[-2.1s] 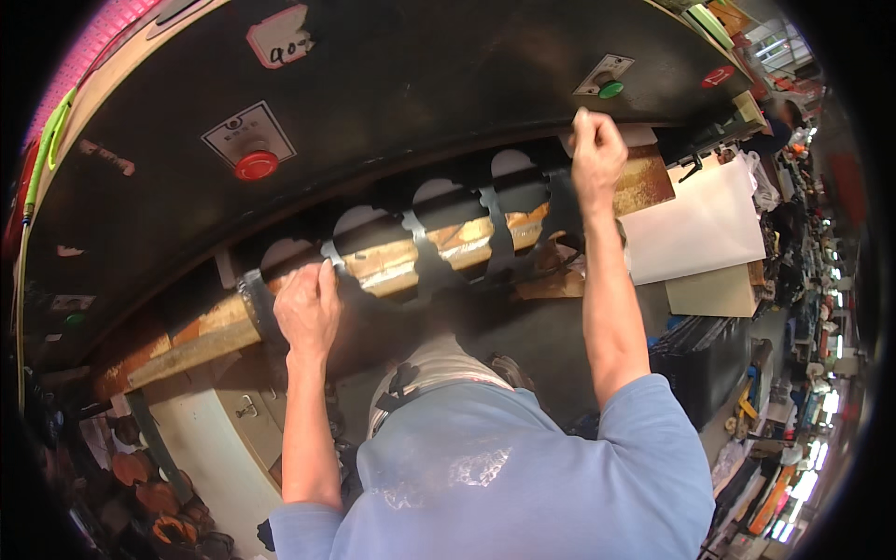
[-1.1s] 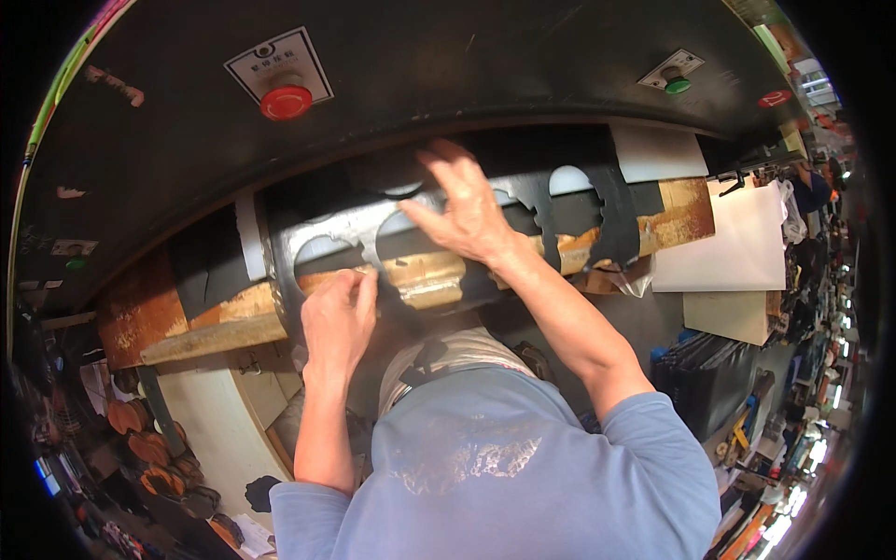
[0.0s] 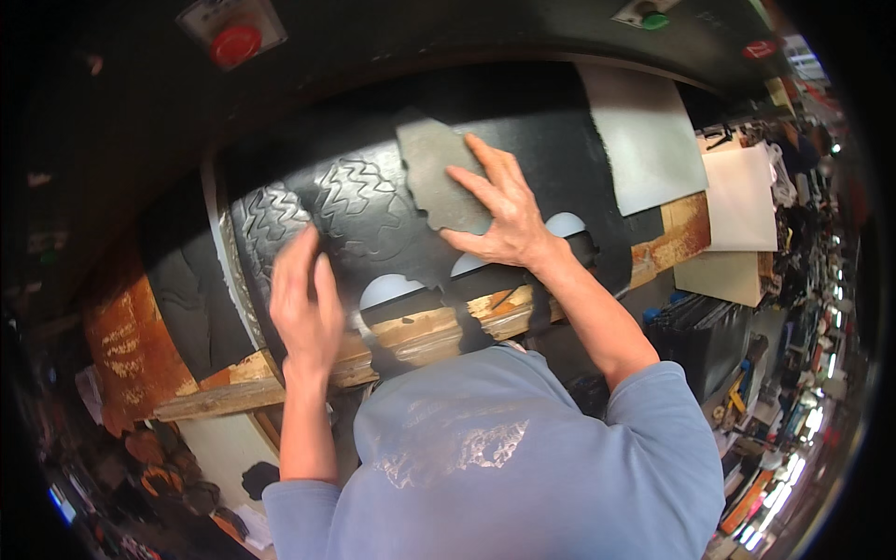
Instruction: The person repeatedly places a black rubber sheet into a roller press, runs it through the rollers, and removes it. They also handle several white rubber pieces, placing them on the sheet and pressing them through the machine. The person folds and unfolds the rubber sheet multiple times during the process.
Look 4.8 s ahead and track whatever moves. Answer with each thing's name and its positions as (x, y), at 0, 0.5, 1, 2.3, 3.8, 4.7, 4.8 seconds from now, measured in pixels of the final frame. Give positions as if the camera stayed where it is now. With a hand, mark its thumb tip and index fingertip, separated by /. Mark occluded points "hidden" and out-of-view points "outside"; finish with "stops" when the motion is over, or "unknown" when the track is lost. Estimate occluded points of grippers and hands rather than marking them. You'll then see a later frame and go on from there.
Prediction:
sole-shaped metal cutting die: (441, 175) (446, 178) hidden (432, 224) (509, 217) stops
large black rubber sheet: (417, 231) (430, 236) (440, 279) (421, 291) (420, 282) (431, 289) (422, 281)
left hand: (324, 265)/(319, 237) (403, 317)/(401, 325) (428, 308)/(420, 301) (393, 270)/(376, 233) (409, 341)/(403, 348) (430, 339)/(413, 344) (432, 344)/(413, 350)
right hand: (451, 229)/(450, 170) (630, 126)/(628, 124) (575, 223)/(580, 235) (436, 274)/(436, 205) (652, 172)/(642, 178) (574, 251)/(576, 257) (567, 254)/(572, 250)

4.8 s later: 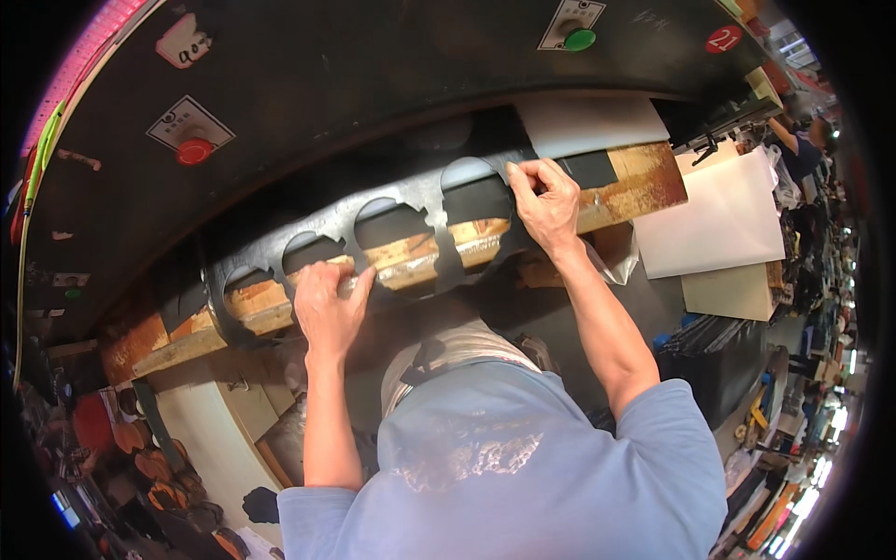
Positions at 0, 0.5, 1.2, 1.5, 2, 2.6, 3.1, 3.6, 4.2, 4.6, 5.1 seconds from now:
sole-shaped metal cutting die: (441, 134) (408, 123) (457, 117) (455, 114) (445, 103) (458, 108) hidden hidden (452, 89) (475, 88) (531, 91)
large black rubber sheet: (364, 210) (388, 191) (388, 191) (388, 191) (388, 191) (375, 215) (394, 206) (358, 221) (345, 214) (366, 200) (366, 200)
left hand: (369, 274)/(348, 276) (375, 150)/(368, 122) (390, 191)/(376, 151) (388, 193)/(376, 152) (383, 185)/(372, 145) (399, 258)/(386, 271) (413, 242)/(393, 250) (425, 246)/(405, 250) (434, 265)/(426, 257) (230, 237)/(204, 236) (205, 229)/(180, 234)
right hand: (506, 171)/(515, 171) (401, 155)/(426, 100) (515, 110)/(466, 85) (469, 163)/(471, 118) (469, 147)/(459, 108) (559, 54)/(559, 50) (542, 170)/(546, 179) (541, 175)/(546, 183) (467, 126)/(462, 80) (491, 112)/(498, 60) (511, 99)/(513, 80)

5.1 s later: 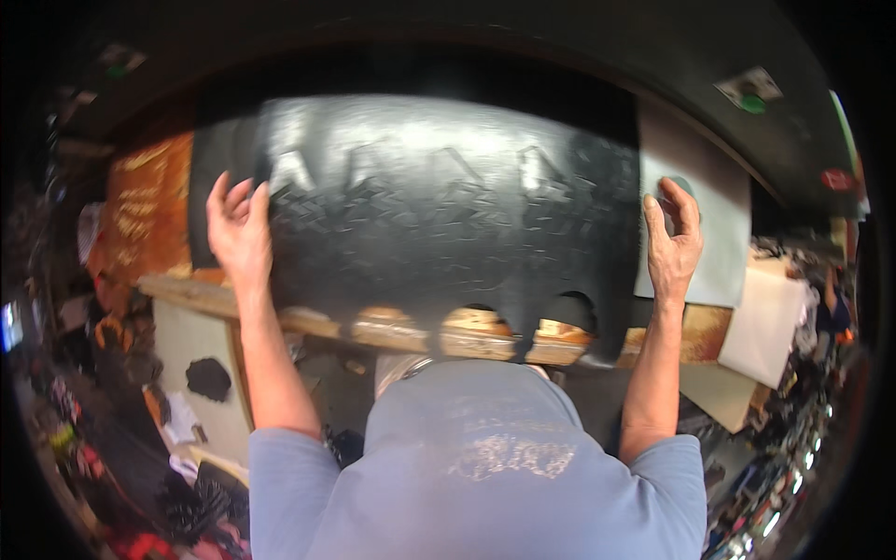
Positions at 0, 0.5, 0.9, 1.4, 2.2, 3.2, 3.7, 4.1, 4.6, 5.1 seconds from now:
large black rubber sheet: (448, 210) (404, 237) (371, 189) (371, 189) (371, 189) (441, 191) (476, 173) (476, 173) (493, 182) (542, 184)
stack of black rubber sole cutouts: hidden (299, 249) (378, 273) (378, 227) (457, 266) (473, 258) (583, 257) (561, 240) (568, 270) (629, 322)
left hand: (262, 185)/(229, 174) (267, 187)/(270, 177) (289, 218)/(305, 205) (330, 183)/(330, 170) (364, 222)/(383, 215) (419, 207)/(421, 195) (463, 207)/(479, 214) (503, 203)/(500, 197) (502, 214)/(509, 200) (590, 338)/(618, 280)
right hand: (649, 201)/(661, 181) (295, 205)/(301, 183) (376, 254)/(387, 230) (364, 178)/(366, 149) (470, 234)/(479, 216) (468, 233)/(468, 169) (572, 230)/(575, 200) (533, 201)/(537, 167) (567, 244)/(568, 207) (637, 342)/(669, 320)

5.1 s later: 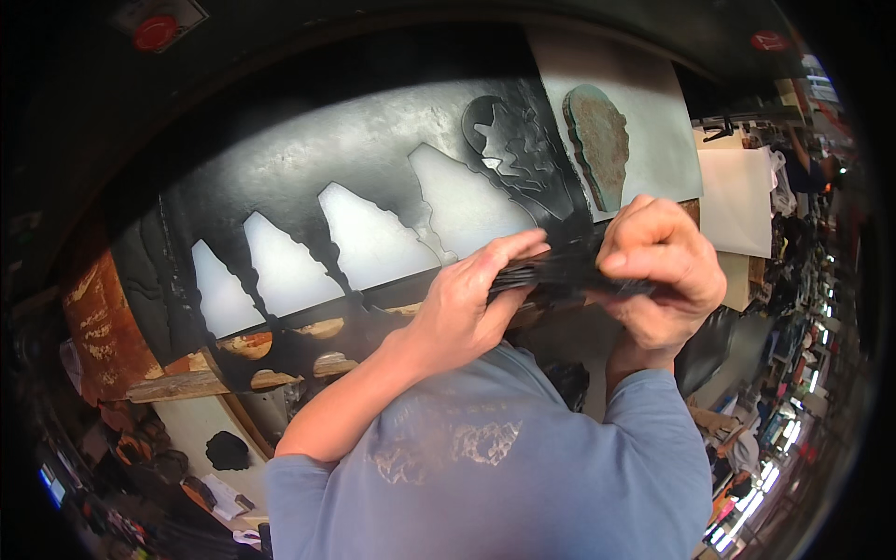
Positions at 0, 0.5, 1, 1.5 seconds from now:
stack of black rubber sole cutouts: (567, 273) (495, 229) (498, 138) (511, 129)
left hand: (536, 298)/(544, 227) (481, 218)/(490, 194) (463, 176)/(474, 186) (486, 153)/(504, 159)
right hand: (580, 296)/(607, 265) (548, 209)/(509, 188) (534, 177)/(531, 136) (511, 171)/(533, 125)

